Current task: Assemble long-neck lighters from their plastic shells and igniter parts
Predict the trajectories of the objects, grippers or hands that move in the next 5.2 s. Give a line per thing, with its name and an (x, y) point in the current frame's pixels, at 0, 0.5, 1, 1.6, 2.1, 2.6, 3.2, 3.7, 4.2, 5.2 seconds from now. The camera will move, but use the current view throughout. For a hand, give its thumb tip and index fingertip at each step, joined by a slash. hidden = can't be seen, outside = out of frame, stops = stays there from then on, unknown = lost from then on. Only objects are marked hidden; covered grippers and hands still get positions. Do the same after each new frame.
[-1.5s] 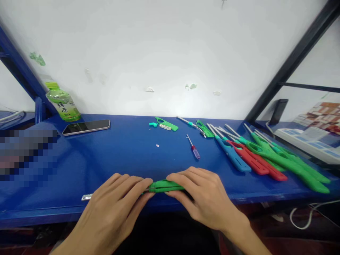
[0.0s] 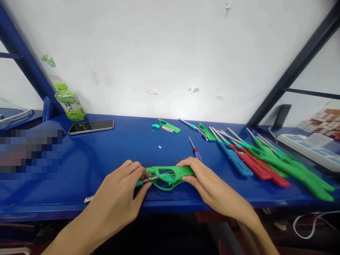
green plastic lighter shell half: (175, 173) (186, 160) (181, 162) (180, 163) (180, 163) (181, 163) (176, 175) (176, 177) stops
left hand: (149, 178)/(146, 183) (150, 183)/(153, 175) (143, 182)/(151, 179) (138, 183)/(153, 181) (137, 182)/(155, 180) (144, 183)/(154, 176) (145, 181)/(147, 166) (142, 182)/(151, 166) (146, 182)/(158, 177) (141, 181)/(153, 174)
right hand: (184, 177)/(177, 170) (192, 166)/(185, 158) (187, 170)/(182, 160) (186, 170)/(181, 161) (187, 171)/(181, 161) (190, 169)/(183, 159) (184, 179)/(176, 170) (182, 182)/(175, 173) (184, 183)/(173, 171) (182, 186)/(179, 174)

